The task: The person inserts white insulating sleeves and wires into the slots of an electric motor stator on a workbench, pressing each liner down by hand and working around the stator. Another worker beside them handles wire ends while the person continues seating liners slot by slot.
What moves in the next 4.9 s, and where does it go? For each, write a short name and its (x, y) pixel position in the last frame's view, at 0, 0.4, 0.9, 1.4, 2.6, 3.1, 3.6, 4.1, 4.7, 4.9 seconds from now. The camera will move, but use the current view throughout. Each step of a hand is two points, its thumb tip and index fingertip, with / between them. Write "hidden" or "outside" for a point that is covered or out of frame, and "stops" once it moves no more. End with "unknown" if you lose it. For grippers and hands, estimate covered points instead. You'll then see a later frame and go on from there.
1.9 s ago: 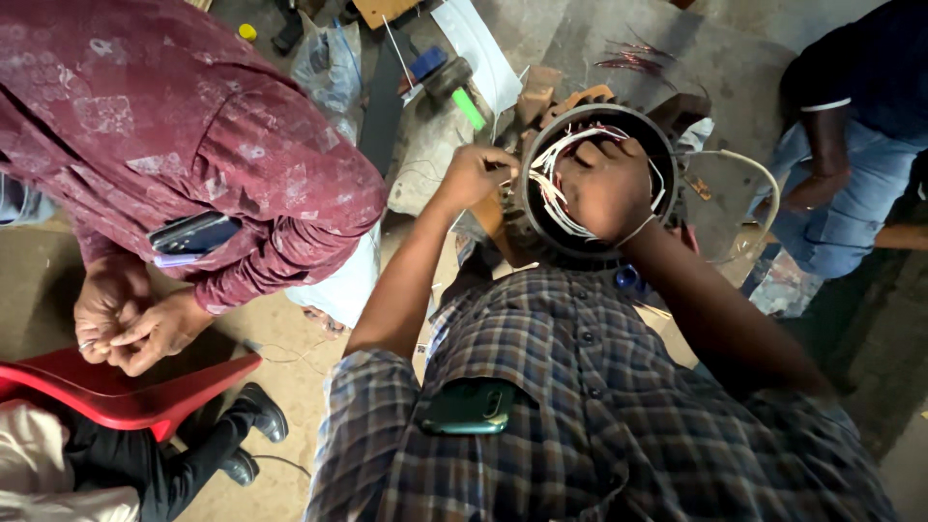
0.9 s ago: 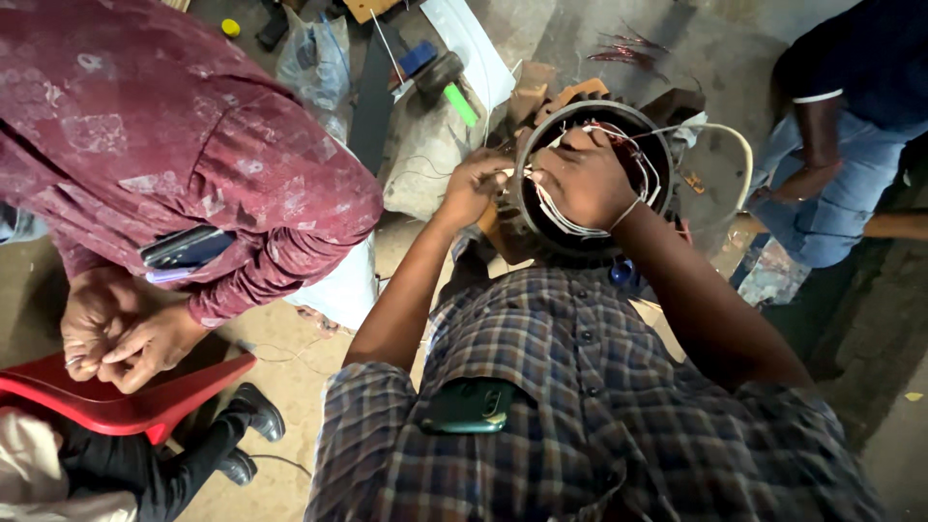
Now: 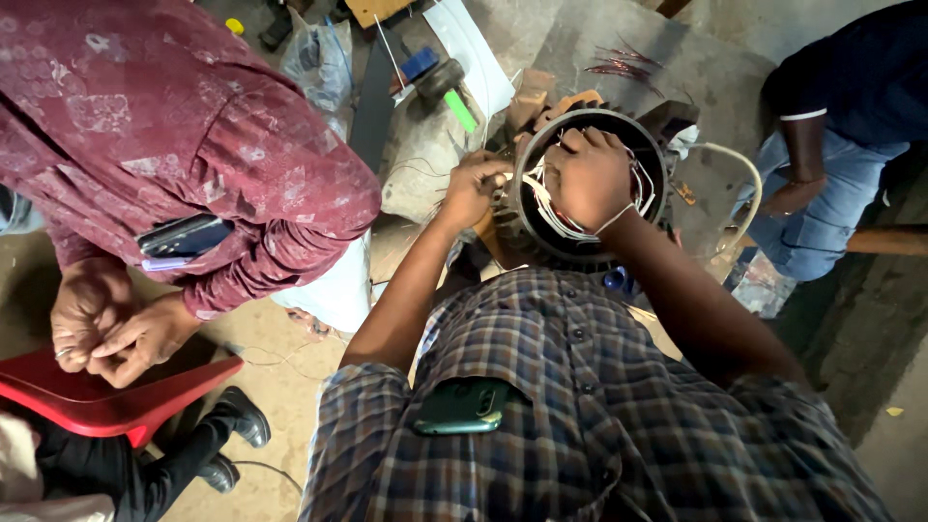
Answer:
bundle of white sleeved lead wires: (522, 177) (518, 177) (498, 179) stops
long cream sleeved lead wire: (751, 168) (751, 168) (751, 168) (591, 166) (602, 185) (597, 201) (577, 187) stops
left hand: (499, 182)/(511, 169) (505, 183)/(508, 171) (507, 174)/(514, 163) (494, 164)/(502, 158) (475, 169)/(483, 161) (498, 169)/(503, 162) (494, 174)/(500, 168) stops
right hand: (551, 169)/(555, 165) (541, 175)/(540, 165) (525, 179)/(522, 154) (626, 177)/(626, 158) (564, 152)/(562, 150) (572, 170)/(564, 161) (561, 170)/(545, 158) (559, 184)/(552, 163) (544, 177)/(540, 166) (545, 174)/(541, 166)

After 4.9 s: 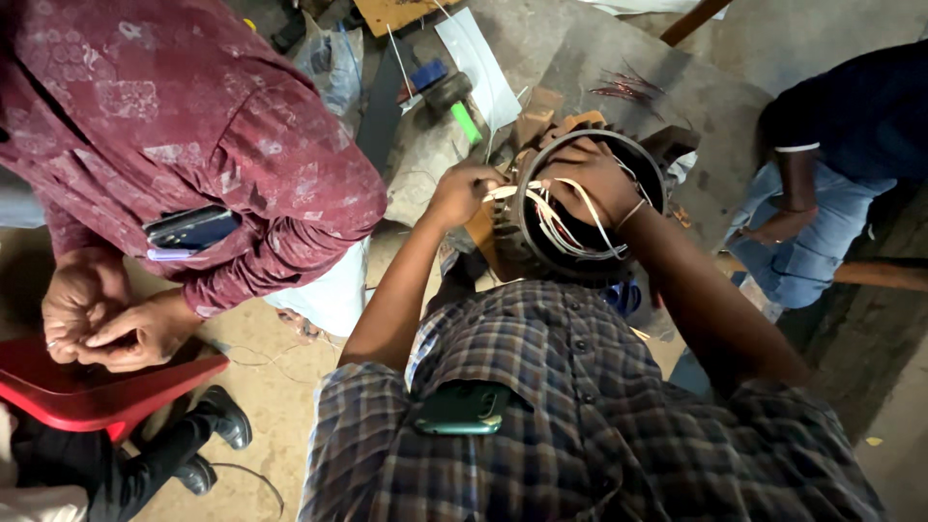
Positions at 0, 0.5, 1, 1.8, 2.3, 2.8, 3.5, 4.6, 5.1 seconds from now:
long cream sleeved lead wire: (581, 193) (581, 187) (554, 201) (548, 223) (552, 222) (548, 219) hidden hidden hidden
left hand: (495, 186)/(500, 182) (481, 183)/(486, 180) (487, 184)/(492, 172) (492, 178)/(491, 171) (488, 187)/(493, 180) (497, 188)/(502, 181) (560, 256)/(567, 240) (532, 242)/(553, 224) (614, 221)/(603, 215)
right hand: (548, 188)/(543, 180) (545, 188)/(543, 180) (550, 197)/(534, 177) (569, 267)/(576, 252) (567, 253)/(571, 244) (558, 239)/(559, 236) (595, 263)/(598, 249) (559, 253)/(564, 239) (562, 283)/(569, 258)

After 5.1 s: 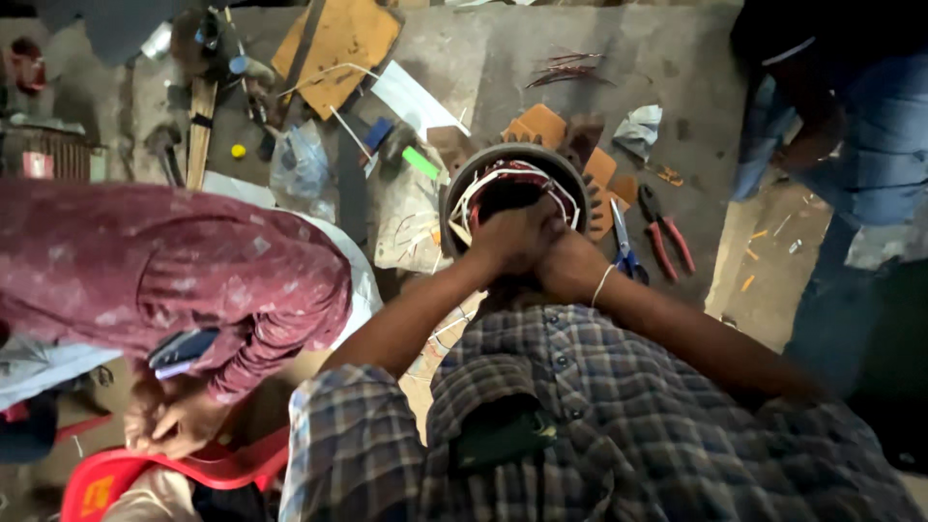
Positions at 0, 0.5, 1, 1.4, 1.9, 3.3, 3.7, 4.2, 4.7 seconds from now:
red-handled pliers: (661, 233) (661, 233) (653, 225) (672, 233) (683, 362) (445, 271) (455, 266) (469, 265) (481, 281)
bundle of white sleeved lead wires: (426, 229) (426, 229) (426, 229) (426, 229) (442, 221) (446, 225) (455, 225) (473, 221) (472, 222)
left hand: (552, 218)/(545, 214) (538, 238)/(534, 235) (397, 308)/(394, 299) (396, 230)/(392, 201) (422, 229)/(421, 206) (410, 249)/(417, 248) (417, 247)/(423, 245) (433, 241)/(437, 236) (432, 239)/(439, 228)
right hand: (527, 292)/(531, 264) (530, 299)/(543, 271) (638, 234)/(652, 207) (643, 248)/(661, 246) (663, 351)/(668, 341) (438, 296)/(447, 266) (439, 283)/(453, 258) (452, 277)/(465, 255) (469, 304)/(477, 270)

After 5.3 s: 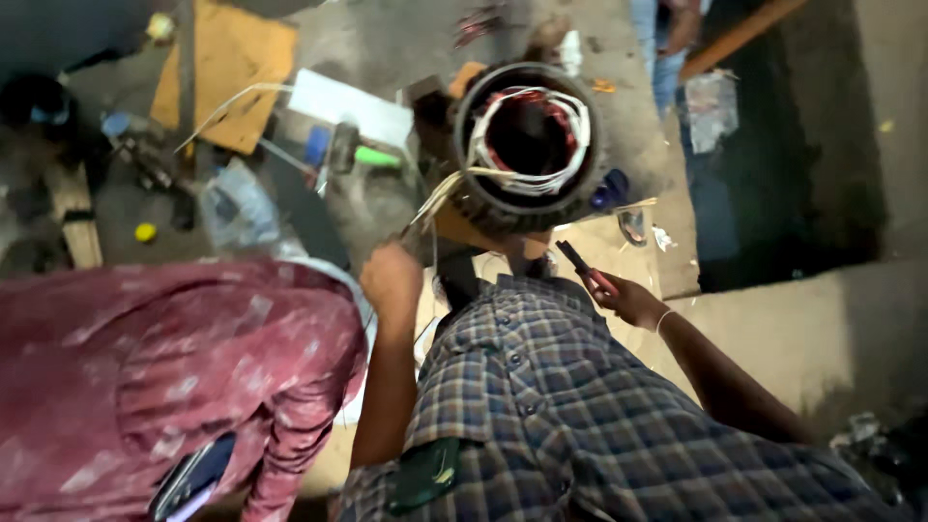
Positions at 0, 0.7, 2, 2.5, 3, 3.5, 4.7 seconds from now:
red-handled pliers: (586, 270) (632, 124) hidden (629, 135) (632, 122) (635, 108) (639, 112)
bundle of white sleeved lead wires: (442, 193) (458, 178) (460, 162) stops
left hand: (407, 242)/(400, 243) (409, 207)/(411, 204) (417, 239)/(408, 235) (423, 250)/(420, 243) (440, 256)/(434, 247) (468, 244)/(469, 237) (427, 275)/(427, 264)
right hand: (594, 295)/(589, 270) (625, 119)/(624, 134) (592, 124)/(603, 92) (616, 119)/(624, 96) (610, 111)/(624, 92) (613, 118)/(627, 90) (625, 110)/(645, 70)

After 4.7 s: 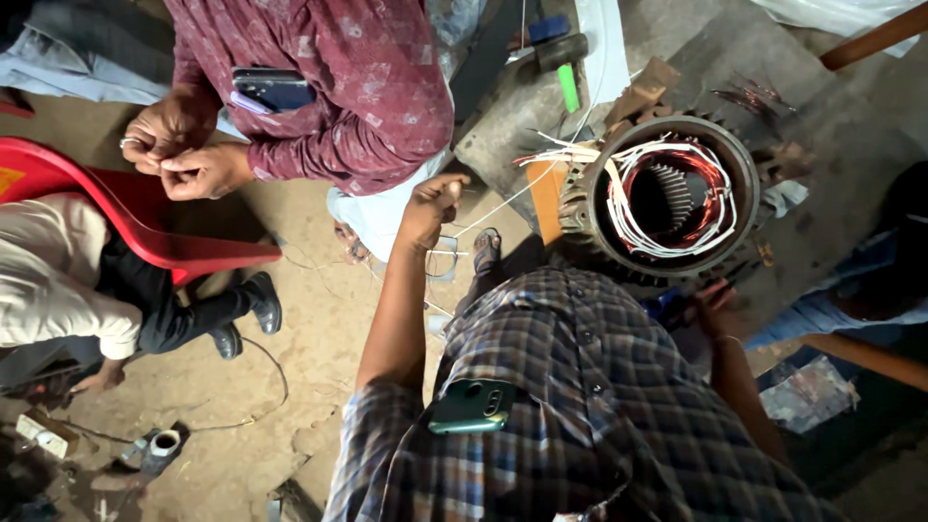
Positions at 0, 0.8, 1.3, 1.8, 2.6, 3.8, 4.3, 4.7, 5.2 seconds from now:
bunch of copper wire offcuts: (754, 99) (754, 99) (754, 99) (756, 102) (749, 101) (857, 83) outside outside (843, 200)
left hand: (460, 181)/(469, 179) (680, 212)/(660, 217) (691, 183)/(689, 141) (642, 194)/(631, 158) (648, 189)/(637, 160) (820, 120)/(816, 87) outside outside (858, 212)/(864, 186)
right hand: (701, 275)/(750, 275) (681, 241)/(710, 207) outside (792, 94)/(800, 55) (775, 112)/(774, 104) (876, 121)/(867, 125) outside outside (904, 244)/(907, 221)

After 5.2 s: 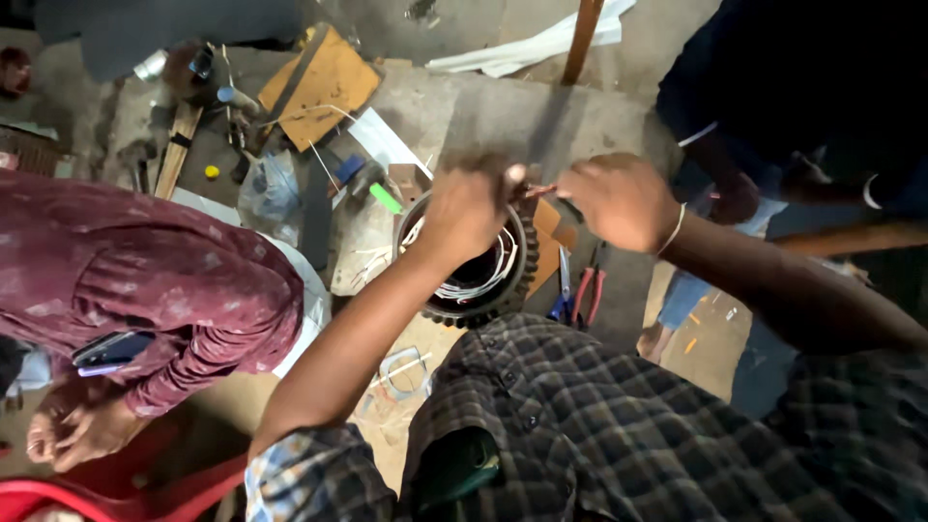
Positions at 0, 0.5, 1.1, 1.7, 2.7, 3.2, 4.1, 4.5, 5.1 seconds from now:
bunch of copper wire offcuts: (539, 190) (524, 273) (442, 364) (600, 471) (448, 480) (483, 370) (476, 348) (461, 387) (439, 408)
left hand: (528, 202)/(527, 181) (486, 280)/(501, 261) (409, 379)/(422, 372) (481, 477)/(495, 412) (414, 472)/(428, 471) (475, 364)/(479, 364) (436, 382)/(451, 365) (439, 394)/(436, 383) (409, 417)/(414, 397)
right hand: (577, 201)/(562, 188) (535, 270)/(530, 282) (459, 389)/(449, 373) (610, 453)/(589, 434) (497, 506)/(495, 485) (500, 396)/(503, 391) (507, 355)/(509, 352) (491, 409)/(484, 396) (459, 430)/(455, 406)

